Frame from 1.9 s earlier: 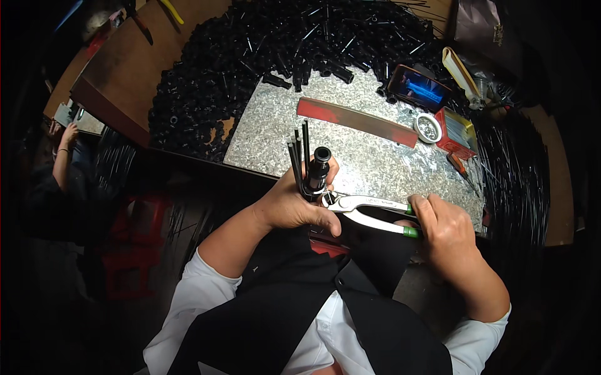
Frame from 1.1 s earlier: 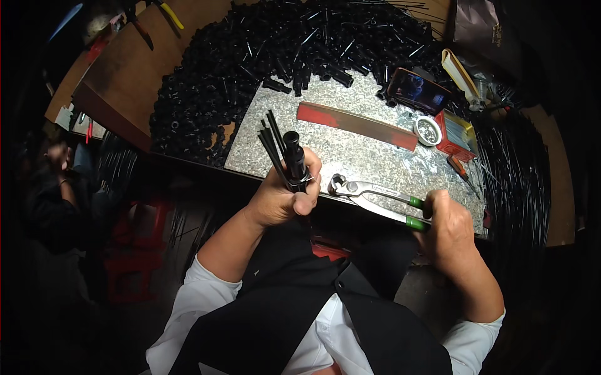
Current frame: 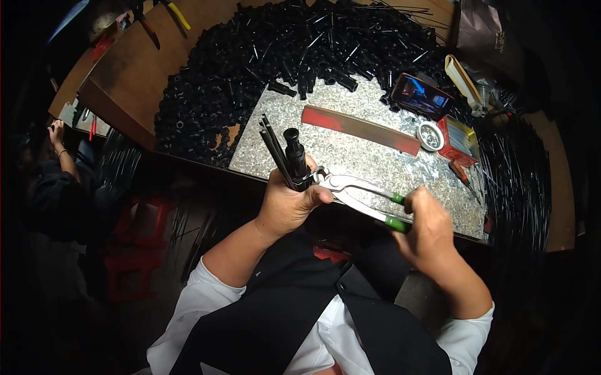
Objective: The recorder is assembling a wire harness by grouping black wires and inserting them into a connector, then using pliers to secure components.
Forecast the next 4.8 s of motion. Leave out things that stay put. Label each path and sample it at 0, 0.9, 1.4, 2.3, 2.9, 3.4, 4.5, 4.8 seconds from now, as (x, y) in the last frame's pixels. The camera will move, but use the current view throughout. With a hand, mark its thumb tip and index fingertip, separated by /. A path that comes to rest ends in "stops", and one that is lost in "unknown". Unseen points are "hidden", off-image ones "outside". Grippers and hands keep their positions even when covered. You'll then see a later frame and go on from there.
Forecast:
green-handled pincer pliers: (362, 196) (358, 182) (358, 174) (358, 166) (342, 176) (337, 182) (335, 186) (340, 187)
black wire bundle with connector: (290, 163) (299, 154) (298, 143) (291, 148) (275, 148) (275, 151) (273, 154) (272, 155)
left hand: (330, 196)/(312, 180) (304, 180)/(311, 158) (307, 164)/(312, 152) (297, 156)/(307, 130) (296, 167)/(291, 144) (298, 173)/(285, 141) (294, 171)/(284, 142) (290, 170)/(288, 153)
right hand: (392, 220)/(412, 208) (372, 207)/(397, 194) (373, 200)/(396, 187) (382, 191)/(401, 178) (364, 204)/(381, 188) (357, 202)/(376, 194) (356, 212)/(371, 203) (359, 211)/(379, 203)

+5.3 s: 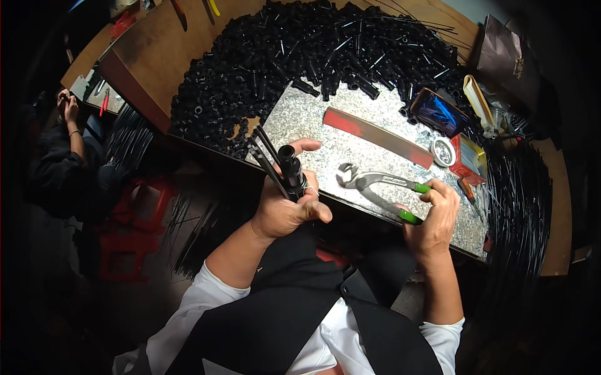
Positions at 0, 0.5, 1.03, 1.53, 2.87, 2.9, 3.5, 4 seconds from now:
green-handled pincer pliers: (383, 190) (376, 197) (346, 204) (354, 204) (374, 262) (375, 264) (375, 252) (375, 244)
black wire bundle with connector: (285, 172) (300, 177) (282, 169) (285, 175) (323, 213) (324, 215) (324, 195) (326, 186)
left hand: (331, 217)/(313, 145) (342, 221)/(334, 166) (334, 192)/(318, 167) (336, 200)/(322, 174) (340, 252)/(354, 212) (338, 256)/(353, 218) (338, 241)/(348, 206) (342, 237)/(352, 205)
right hand: (399, 202)/(425, 194) (399, 200)/(426, 190) (363, 231)/(380, 220) (373, 225)/(389, 216) (396, 280)/(390, 284) (394, 286)/(389, 288) (391, 283)/(388, 281) (394, 277)/(391, 279)

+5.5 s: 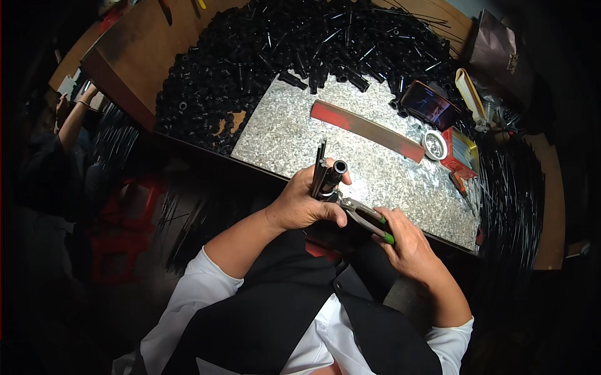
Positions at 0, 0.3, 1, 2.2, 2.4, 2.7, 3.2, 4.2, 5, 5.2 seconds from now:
green-handled pincer pliers: (365, 217) (368, 217) (402, 189) (415, 130) (413, 124) (371, 183) (361, 194) (335, 221) (352, 211) (351, 210)
black wire bundle with connector: (325, 180) (329, 180) (311, 175) (296, 171) (303, 173) (315, 181) (309, 182) (299, 183) (295, 174) (293, 173)
left hand: (348, 229)/(344, 184) (352, 228)/(345, 183) (339, 221)/(331, 170) (328, 213)/(322, 160) (335, 214)/(329, 164) (341, 222)/(337, 170) (332, 225)/(334, 193) (337, 220)/(328, 169) (327, 220)/(325, 184) (332, 218)/(324, 177)
right hand: (381, 239)/(380, 211) (388, 239)/(386, 214) (422, 202)/(426, 197) (438, 145)/(438, 140) (428, 151)/(424, 142) (350, 196)/(353, 186) (334, 204)/(338, 195) (321, 212)/(330, 200) (391, 236)/(374, 197) (385, 240)/(369, 196)

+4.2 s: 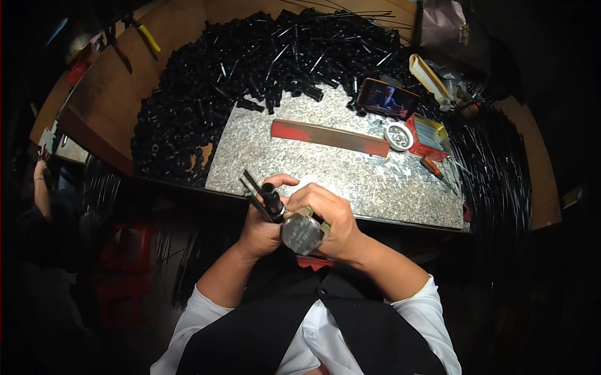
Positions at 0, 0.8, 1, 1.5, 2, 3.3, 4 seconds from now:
green-handled pincer pliers: (306, 231) (325, 218) (323, 218) (332, 218) (337, 219) (334, 232) (334, 234)
black wire bundle with connector: (269, 202) (262, 195) (260, 193) (274, 197) (279, 200) (274, 208) (277, 211)
left hand: (310, 229)/(293, 183) (298, 231)/(294, 198) (302, 228)/(291, 192) (316, 227)/(301, 194) (318, 223)/(305, 199) (310, 234)/(301, 219) (309, 240)/(306, 222)
right hand: (291, 224)/(297, 212) (369, 234)/(340, 201) (363, 239)/(335, 200) (371, 229)/(348, 194) (371, 229)/(350, 199) (376, 241)/(348, 218) (381, 241)/(347, 217)

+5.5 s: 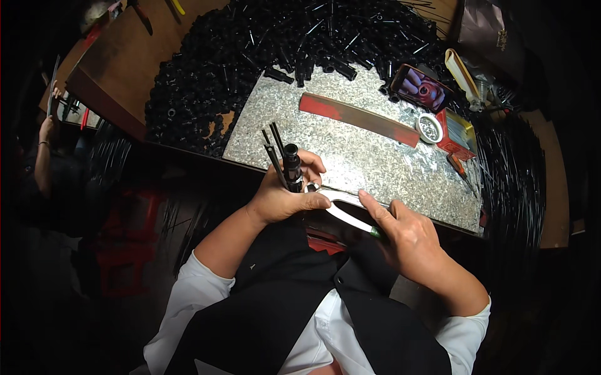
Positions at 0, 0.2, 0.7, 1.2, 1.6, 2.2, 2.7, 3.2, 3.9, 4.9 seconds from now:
green-handled pincer pliers: (349, 208) (352, 203) (347, 206) (322, 203) (309, 195) (316, 194) (315, 200) (321, 203) (324, 205) (330, 212)
black wire bundle with connector: (287, 169) (282, 165) (290, 173) (258, 172) (231, 166) (244, 171) (247, 181) (246, 176) (250, 181) (266, 187)
left hand: (327, 206)/(319, 168) (321, 210)/(316, 164) (327, 221)/(322, 174) (297, 196)/(298, 176) (203, 177)/(262, 150) (259, 202)/(285, 166) (238, 209)/(291, 175) (247, 197)/(284, 175) (301, 222)/(276, 165) (314, 214)/(298, 187)
right hand: (380, 237)/(365, 194) (386, 234)/(371, 191) (386, 231)/(368, 194) (367, 227)/(342, 190) (360, 217)/(331, 180) (363, 217)/(335, 180) (367, 216)/(339, 178) (370, 221)/(342, 184) (369, 225)/(343, 184) (378, 230)/(352, 194)

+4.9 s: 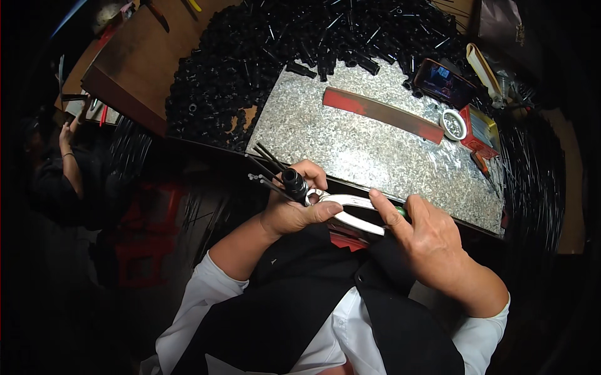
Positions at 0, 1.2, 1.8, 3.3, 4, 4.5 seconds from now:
green-handled pincer pliers: (354, 210) (359, 213) (399, 153) stops
black wire bundle with connector: (289, 184) (284, 172) (278, 174) (415, 193) (415, 185) (411, 174)
left hand: (337, 212)/(321, 184) (332, 209)/(312, 164) (226, 120)/(237, 145) (401, 178)/(401, 169) (416, 179)/(421, 167) (242, 100)/(241, 91)
right hand: (401, 229)/(377, 192) (360, 245)/(353, 210) (368, 234)/(375, 213) (410, 228)/(394, 198) (392, 197)/(400, 177) (408, 167)/(409, 138)

